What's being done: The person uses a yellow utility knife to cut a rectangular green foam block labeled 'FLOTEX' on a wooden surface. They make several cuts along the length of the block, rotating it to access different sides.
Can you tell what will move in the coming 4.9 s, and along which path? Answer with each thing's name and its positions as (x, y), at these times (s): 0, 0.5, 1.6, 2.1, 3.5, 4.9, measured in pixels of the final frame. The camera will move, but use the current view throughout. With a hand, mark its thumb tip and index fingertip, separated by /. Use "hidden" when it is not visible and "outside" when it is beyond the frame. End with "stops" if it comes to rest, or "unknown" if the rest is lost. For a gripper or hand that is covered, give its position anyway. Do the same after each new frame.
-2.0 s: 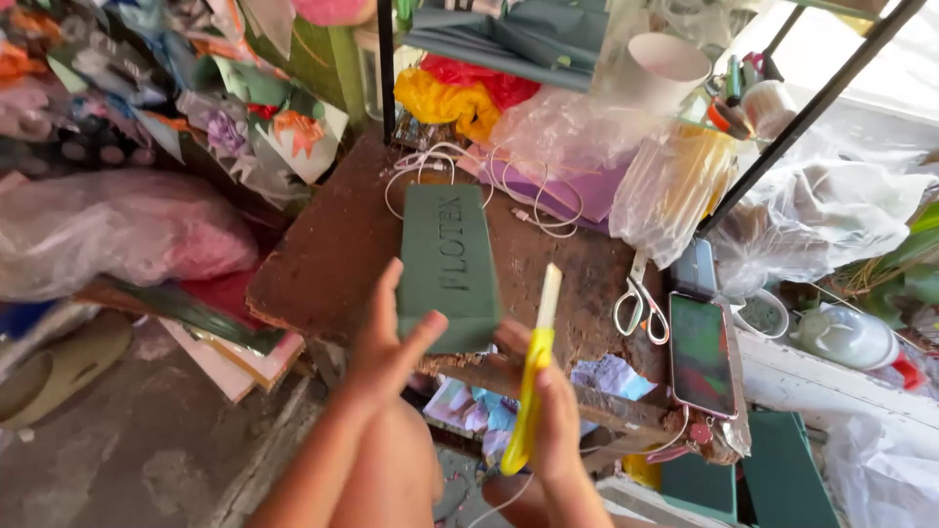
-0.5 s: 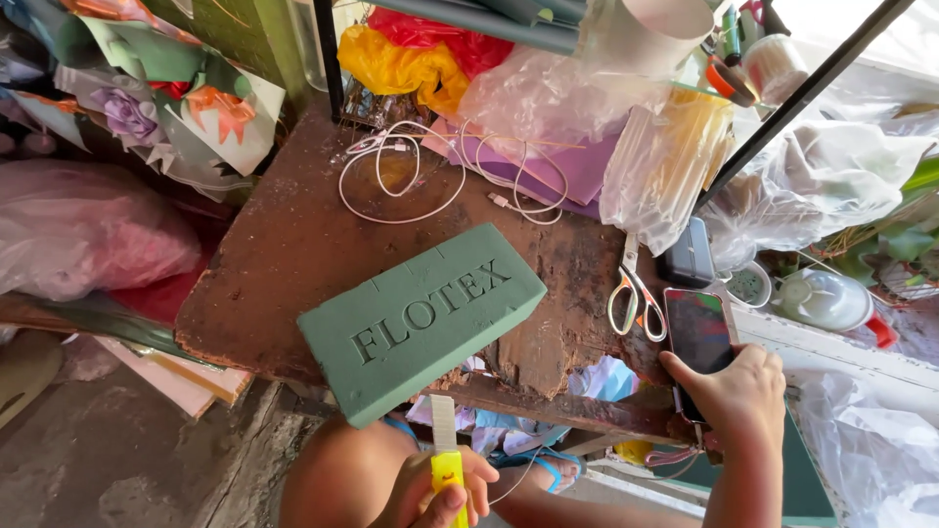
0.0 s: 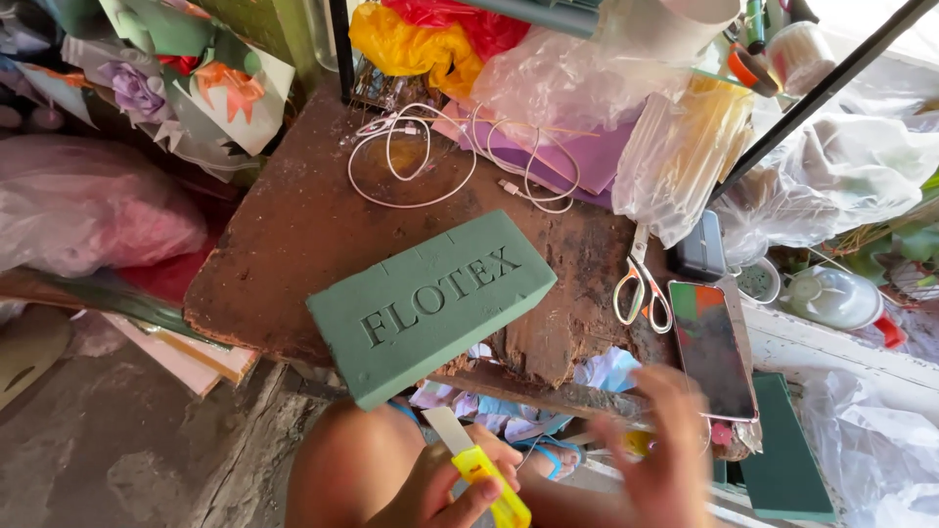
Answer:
green FLOTEX foam block: (431, 305) (431, 305) (429, 289) (428, 288) (430, 286) (433, 281)
yellow utility knife: (478, 469) (519, 475) (541, 345) (533, 350) (530, 347) (525, 340)
left hand: (492, 478)/(511, 473) outside/(468, 452) (441, 343)/(465, 304) (439, 341)/(465, 304) stops
right hand: (597, 423)/(628, 374) outside/(538, 482) (563, 401)/(560, 347) (557, 409)/(554, 357) (556, 405)/(550, 354) (563, 402)/(543, 345)

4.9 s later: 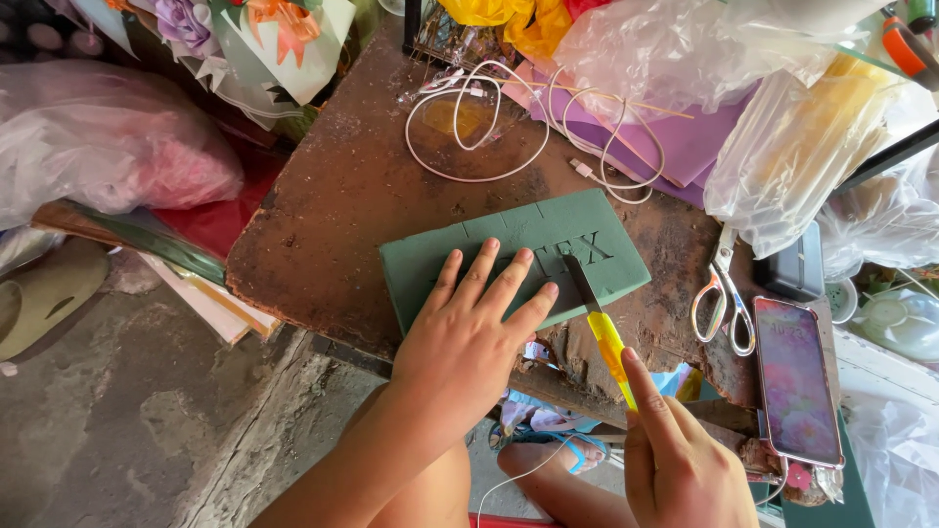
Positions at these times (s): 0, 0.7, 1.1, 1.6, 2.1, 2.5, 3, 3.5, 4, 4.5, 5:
yellow utility knife: (609, 345) (609, 338) (625, 338) (590, 255) (584, 256) (585, 257) (586, 266) (591, 278) (601, 298) (608, 316) (611, 325)
right hand: (646, 420)/(633, 355) (654, 415)/(634, 351) (674, 407)/(657, 351) (639, 328)/(611, 256) (634, 324)/(602, 254) (631, 329)/(603, 256) (629, 339)/(603, 268) (633, 354)/(608, 279) (653, 371)/(622, 304) (658, 395)/(631, 322) (669, 406)/(633, 332)

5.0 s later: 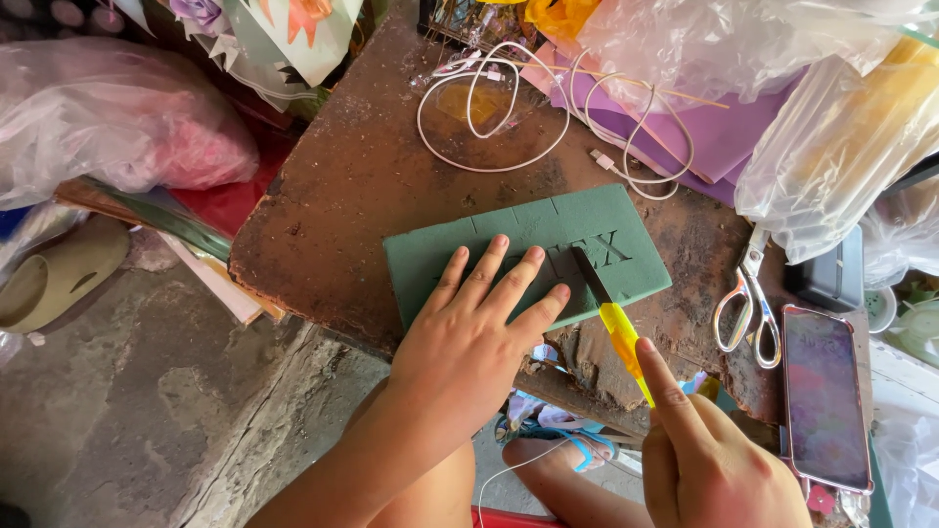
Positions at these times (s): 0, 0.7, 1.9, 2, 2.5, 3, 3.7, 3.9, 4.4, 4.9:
green FLOTEX foam block: (525, 263) (525, 261) (526, 260) (525, 259) (528, 263) (534, 292) (490, 371) (528, 320) (556, 306) (564, 300)
yellow utility knife: (621, 334) (618, 342) (580, 362) (580, 362) (602, 406) (665, 470) (706, 467) (761, 394) (746, 417) (647, 421)
left hand: (522, 327)/(564, 292) (521, 328)/(561, 290) (529, 330)/(560, 291) (533, 328)/(560, 290) (537, 334)/(561, 290) (405, 298)/(399, 240) (382, 407)/(328, 225) (439, 370)/(395, 236) (489, 403)/(401, 261) (523, 394)/(436, 273)
right hand: (679, 425)/(645, 343) (668, 424)/(643, 357) (614, 433)/(599, 371) (610, 436)/(595, 373) (623, 479)/(598, 426) (659, 521)/(625, 499) (691, 504)/(672, 481) (732, 439)/(723, 383) (736, 483)/(711, 463) (678, 482)/(669, 419)

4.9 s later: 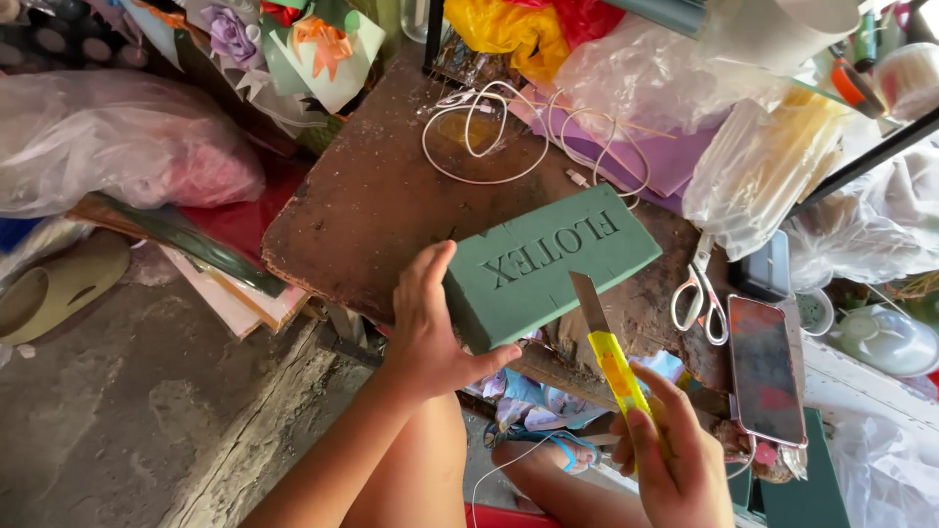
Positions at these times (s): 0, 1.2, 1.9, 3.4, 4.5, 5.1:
green FLOTEX foam block: (547, 265) (542, 257) (542, 255) (543, 255) (543, 255) (567, 241)
yellow utility knife: (616, 370) (573, 286) (567, 282) (587, 314) (589, 333) (608, 318)
left hand: (516, 345)/(448, 244) (513, 343)/(445, 250) (511, 341)/(443, 249) (510, 341)/(444, 249) (511, 334)/(446, 248) (534, 320)/(473, 229)
right hand: (641, 415)/(633, 367) (614, 329)/(584, 276) (608, 322)/(576, 269) (631, 360)/(594, 302) (636, 380)/(605, 331) (650, 363)/(623, 319)

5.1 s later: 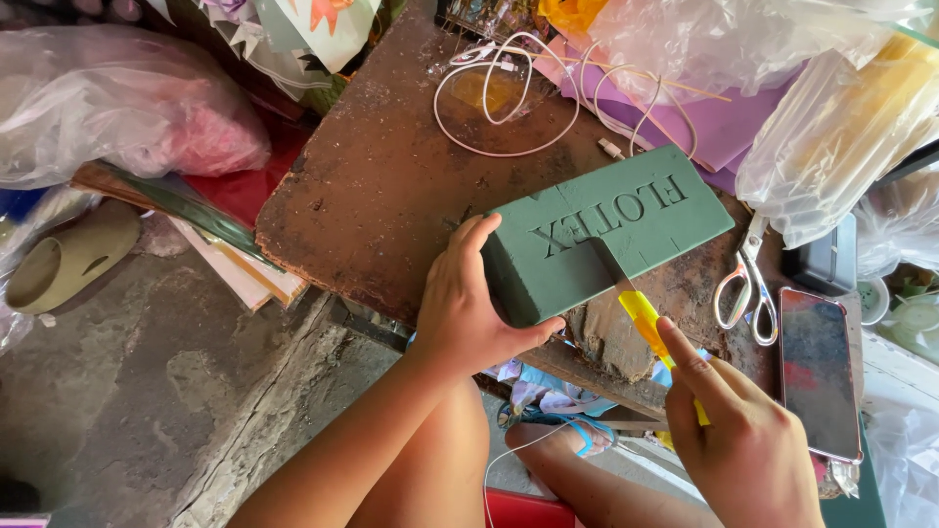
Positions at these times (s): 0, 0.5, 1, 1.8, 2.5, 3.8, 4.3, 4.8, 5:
green FLOTEX foam block: (603, 233) (606, 231) (603, 231) (522, 168) (646, 330) (561, 392) outside (558, 454) (559, 455)
yellow utility knife: (647, 323) (641, 325) (598, 341) (677, 350) (752, 423) (856, 422) (613, 388) outside (661, 493)
left hand: (560, 322)/(492, 217) (560, 321)/(492, 218) (561, 320)/(494, 217) (412, 265)/(350, 185) (569, 504)/(437, 436) (267, 503)/(361, 341) (564, 489)/(548, 377) (573, 499)/(529, 423) (567, 459)/(517, 421)
right hand: (694, 377)/(666, 326) (682, 378)/(658, 328) (631, 396)/(616, 344) (688, 401)/(701, 347) (682, 453)/(677, 409) (712, 498)/(718, 413) (560, 385)/(592, 373) (739, 483)/(733, 496) (636, 507)/(629, 494)

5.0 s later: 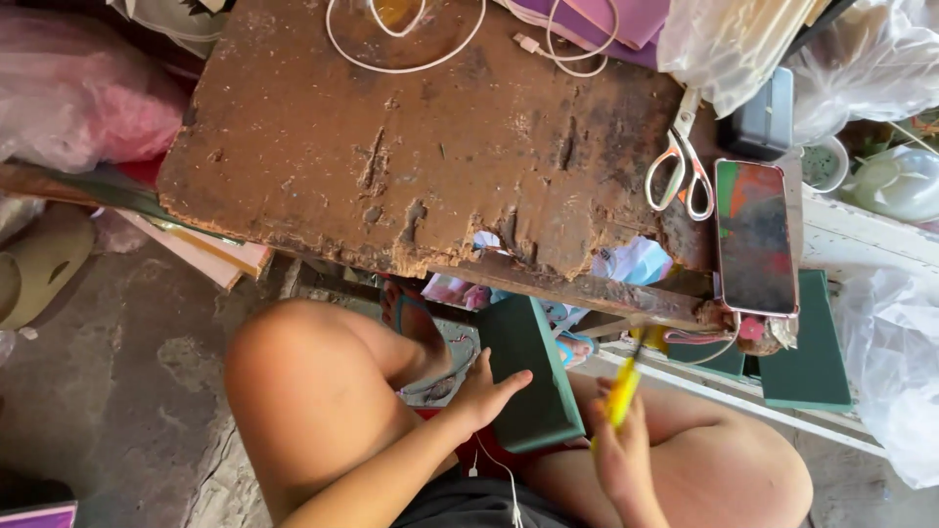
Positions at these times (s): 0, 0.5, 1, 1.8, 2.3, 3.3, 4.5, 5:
green FLOTEX foam block: (528, 371) (508, 417) (412, 299) (389, 119) (474, 104) (474, 108) (456, 97) (444, 186)
yellow utility knife: (625, 387) (576, 434) (739, 448) (616, 331) (613, 200) (609, 114) (580, 265) (641, 257)
left hand: (531, 373)/(486, 348) (513, 395)/(501, 372) (269, 328)/(291, 316) (393, 210)/(325, 115) (490, 166)/(456, 76) (512, 166)/(462, 78) (396, 92)/(375, 64) (359, 321)/(387, 290)
right hand: (602, 404)/(597, 394) (561, 479)/(551, 419) (661, 464)/(634, 452) (619, 369)/(602, 353) (626, 251)/(627, 191) (638, 153)/(624, 100) (560, 287)/(540, 284) (601, 273)/(594, 250)

